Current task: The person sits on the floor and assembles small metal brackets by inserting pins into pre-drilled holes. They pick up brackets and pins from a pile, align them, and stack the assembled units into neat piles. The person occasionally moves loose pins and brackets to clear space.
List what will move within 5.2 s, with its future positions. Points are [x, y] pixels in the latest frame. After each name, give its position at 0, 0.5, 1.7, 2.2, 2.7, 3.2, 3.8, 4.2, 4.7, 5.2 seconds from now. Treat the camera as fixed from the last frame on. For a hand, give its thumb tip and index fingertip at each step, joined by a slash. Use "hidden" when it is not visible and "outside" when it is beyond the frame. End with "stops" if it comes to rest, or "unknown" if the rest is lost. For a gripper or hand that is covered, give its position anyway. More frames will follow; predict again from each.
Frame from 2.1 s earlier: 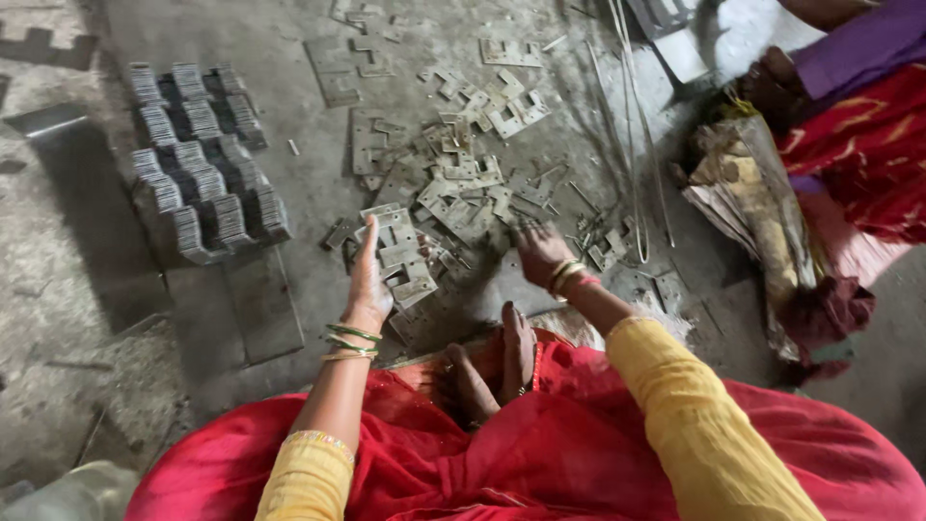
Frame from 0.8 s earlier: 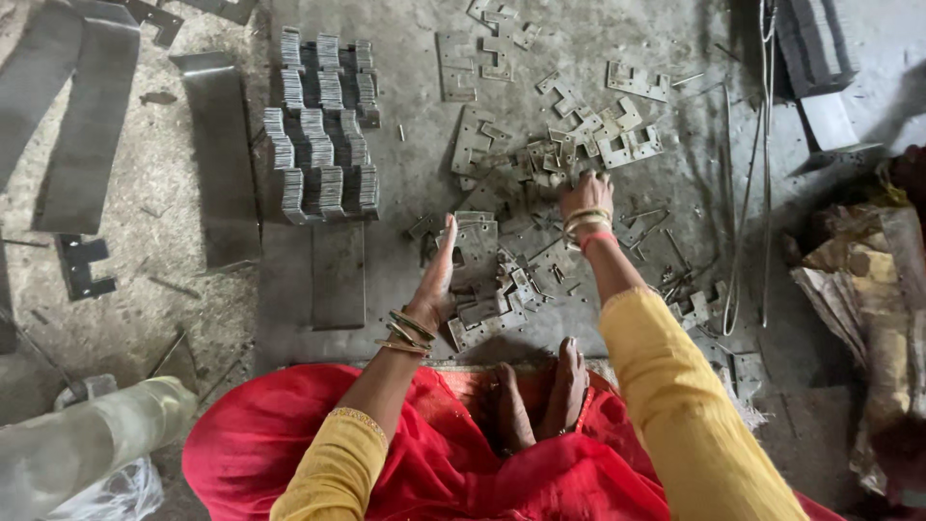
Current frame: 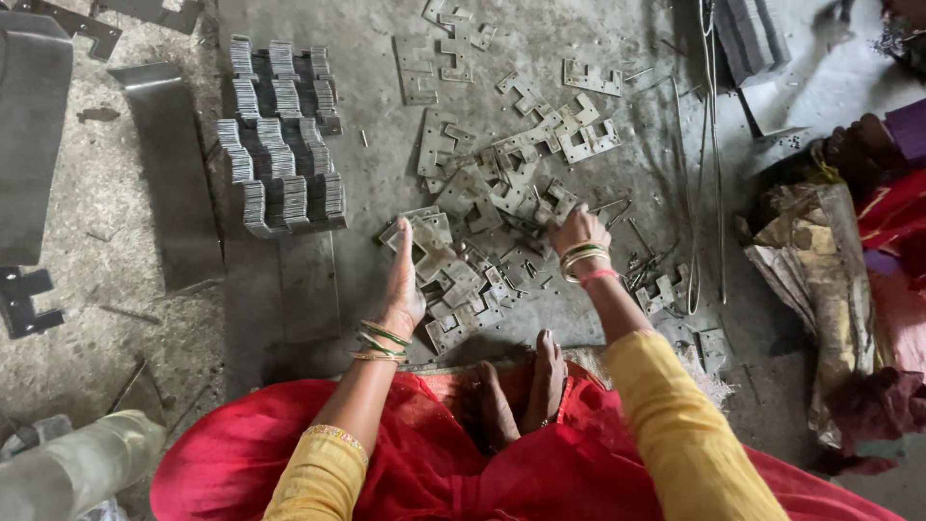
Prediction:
left hand: [403, 231]/[409, 225] [382, 228]/[389, 224] [420, 240]/[425, 235] [439, 242]/[430, 231] [411, 236]/[429, 235] [403, 219]/[407, 212] [431, 236]/[432, 224] [427, 225]/[431, 222] [423, 232]/[430, 223] [423, 237]/[422, 227]
right hand: [547, 223]/[579, 215] [540, 215]/[554, 203] [550, 178]/[519, 143] [532, 218]/[525, 203] [552, 230]/[527, 195] [564, 273]/[545, 240] [564, 223]/[552, 203] [520, 257]/[521, 229] [592, 248]/[593, 233] [538, 252]/[542, 216]

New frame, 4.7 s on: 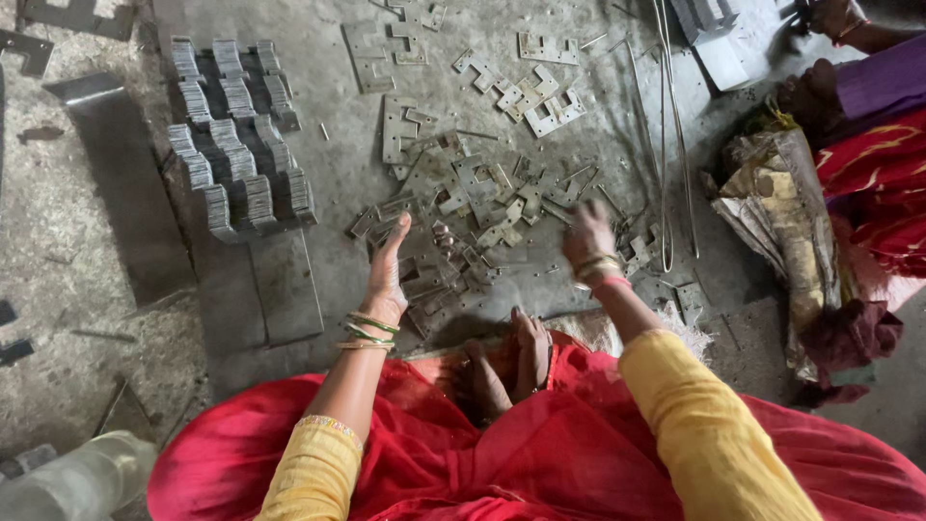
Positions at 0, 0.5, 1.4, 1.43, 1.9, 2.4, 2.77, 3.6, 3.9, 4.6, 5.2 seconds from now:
stack of metal brackets: [421, 260] [420, 266] [433, 258] [432, 257] [424, 256] [427, 256] [426, 259] [431, 290] [430, 286] [428, 274] [409, 273]
notched metal bracket: hidden hidden hidden hidden [542, 190] [542, 190] [542, 190] [542, 190] [542, 190] [538, 197] [538, 269]
left hand: [403, 225]/[408, 218] [403, 230]/[401, 223] [417, 231]/[424, 225] [418, 231]/[424, 225] [388, 225]/[392, 217] [406, 229]/[412, 226] [395, 230]/[403, 228] [424, 253]/[437, 248] [408, 246]/[417, 245] [410, 249]/[421, 246] [367, 239]/[380, 233]
right hand: [566, 227]/[566, 213] [515, 236]/[515, 202] [504, 210]/[494, 181] [506, 213]/[497, 185] [522, 231]/[512, 204] [510, 248]/[494, 220] [526, 264]/[519, 232] [542, 242]/[557, 210] [547, 240]/[557, 213] [543, 214]/[545, 183] [550, 270]/[546, 258]

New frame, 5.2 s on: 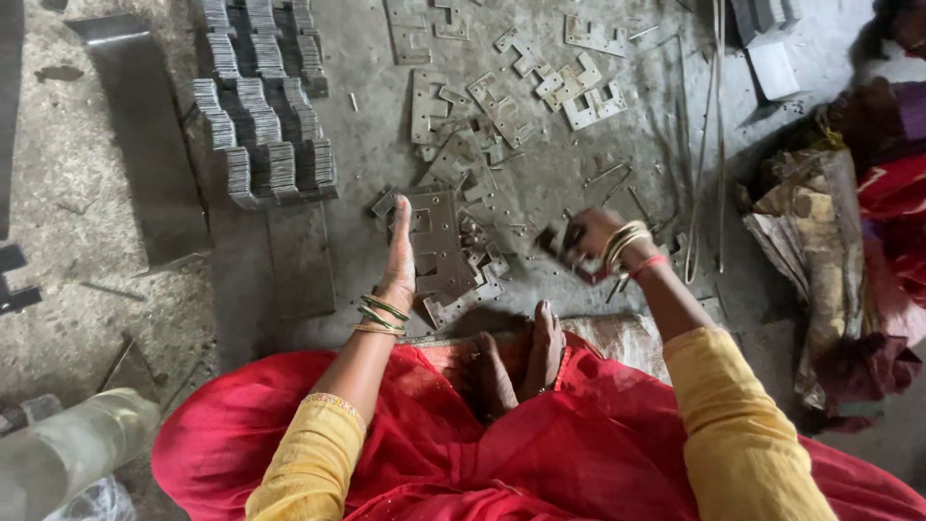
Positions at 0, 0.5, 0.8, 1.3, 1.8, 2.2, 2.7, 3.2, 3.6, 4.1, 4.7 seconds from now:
stack of metal brackets: [435, 243] [434, 246] [429, 243] [449, 250] [420, 256] [398, 231] [351, 274] [338, 274] [342, 272] [331, 268] [341, 188]
notched metal bracket: [566, 250] [536, 219] [583, 208] [543, 217] hidden hidden hidden hidden hidden hidden hidden
left hand: [399, 205]/[409, 201] [388, 207]/[398, 201] [388, 207]/[393, 198] [437, 218]/[450, 221] [419, 230]/[429, 218] [366, 256]/[370, 235] [349, 250]/[324, 251] [252, 217]/[272, 233] [253, 218]/[263, 217] [259, 218]/[286, 233] [288, 191]/[269, 193]
right hand: [576, 253]/[573, 240] [542, 219]/[545, 208] [613, 195]/[614, 192] [560, 208]/[546, 188] [481, 205]/[468, 168] [427, 244]/[426, 203] [363, 284]/[355, 237] [362, 277]/[349, 237] [363, 273]/[355, 228] [355, 282]/[339, 242] [444, 204]/[441, 166]

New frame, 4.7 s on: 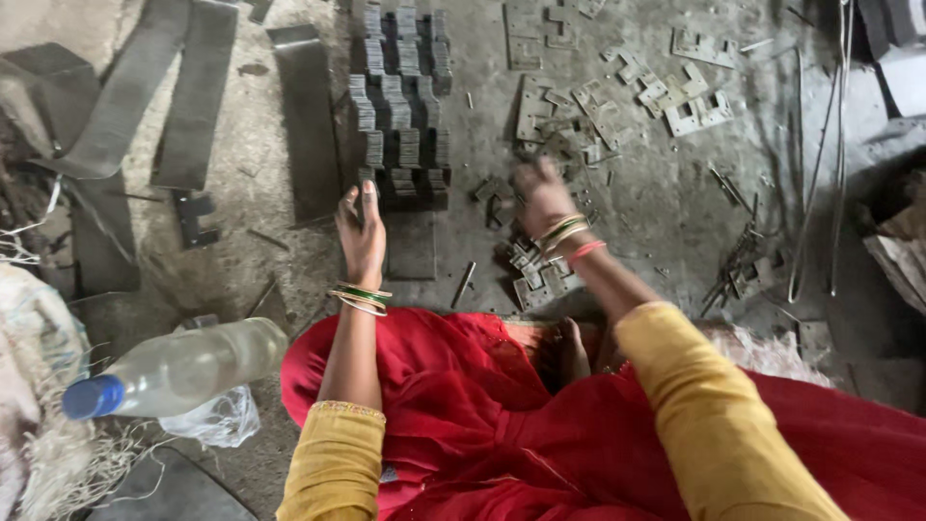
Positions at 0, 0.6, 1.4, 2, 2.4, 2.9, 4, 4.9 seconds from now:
stack of metal brackets: [409, 188] [408, 185] [392, 200] [393, 187] [391, 175] stops
bunch of metal brackets: [544, 271] [538, 263] [402, 230] [394, 211] [391, 199] stops
handful of metal brackets: hidden hidden hidden hidden hidden hidden [484, 247] [447, 216]
left hand: [368, 188]/[356, 189] [385, 181]/[363, 181] [335, 189]/[355, 210] [344, 185]/[358, 176] [351, 189]/[345, 172] [401, 195]/[401, 174] [482, 204]/[486, 209] [442, 192]/[454, 190]
right hand: [516, 208]/[517, 171] [555, 286]/[528, 227] [425, 235]/[414, 222] [410, 222]/[461, 161] [480, 180]/[502, 132] [519, 167]/[554, 129] [576, 239]/[567, 215] [509, 216]/[518, 211]

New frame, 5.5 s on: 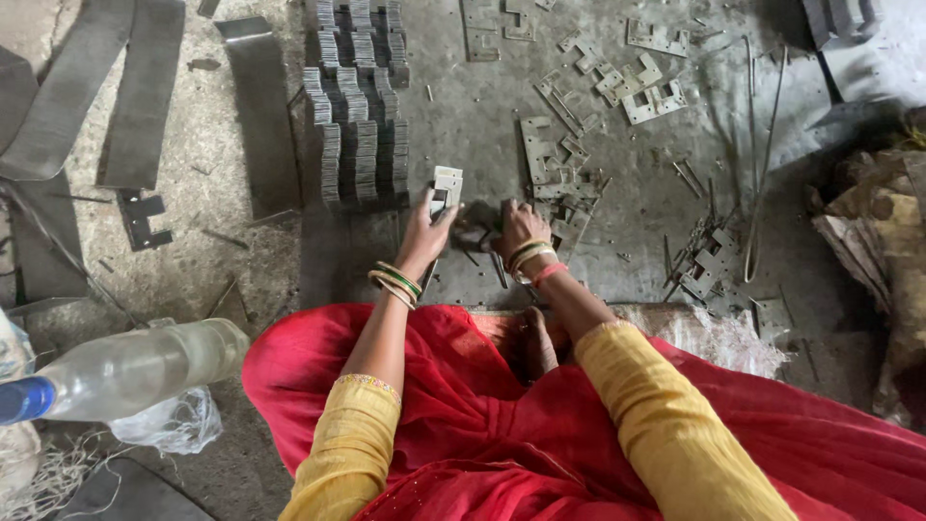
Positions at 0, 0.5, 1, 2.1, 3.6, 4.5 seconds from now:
handful of metal brackets: [444, 198] [435, 226] [444, 229] [452, 232] [442, 230] [447, 219]
left hand: [458, 207]/[445, 187] [423, 193]/[443, 201] [419, 188]/[456, 194] [432, 189]/[471, 208] [422, 194]/[453, 208] [428, 189]/[446, 198]
right hand: [490, 242]/[510, 209] [499, 223]/[490, 204] [547, 233]/[603, 211] [557, 191]/[546, 178] [530, 167]/[535, 161] [569, 180]/[563, 162]

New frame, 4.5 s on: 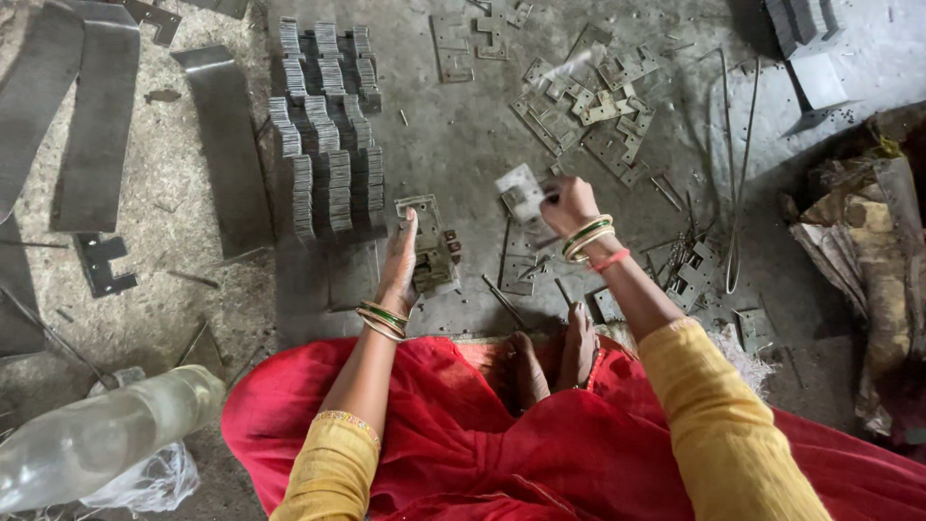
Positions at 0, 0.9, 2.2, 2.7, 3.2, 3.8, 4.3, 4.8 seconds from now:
handful of metal brackets: [427, 245] [425, 248] [428, 252] [436, 245] [439, 249] [437, 242] [431, 251] [411, 233]
metal pin: [502, 301] [502, 301] [502, 301] [502, 301] [502, 301] [502, 301] [502, 301] [485, 259]
left hand: [407, 215]/[425, 222] [400, 217]/[435, 223] [388, 215]/[436, 221] [391, 218]/[397, 214] [413, 217]/[422, 206] [412, 212]/[416, 204] [398, 207]/[418, 202] [361, 189]/[395, 185]
right hand: [545, 201]/[539, 184] [542, 219]/[530, 198] [520, 198]/[518, 187] [554, 211]/[548, 177] [548, 215]/[546, 188] [532, 253]/[508, 246] [504, 235]/[503, 215] [484, 269]/[471, 252]

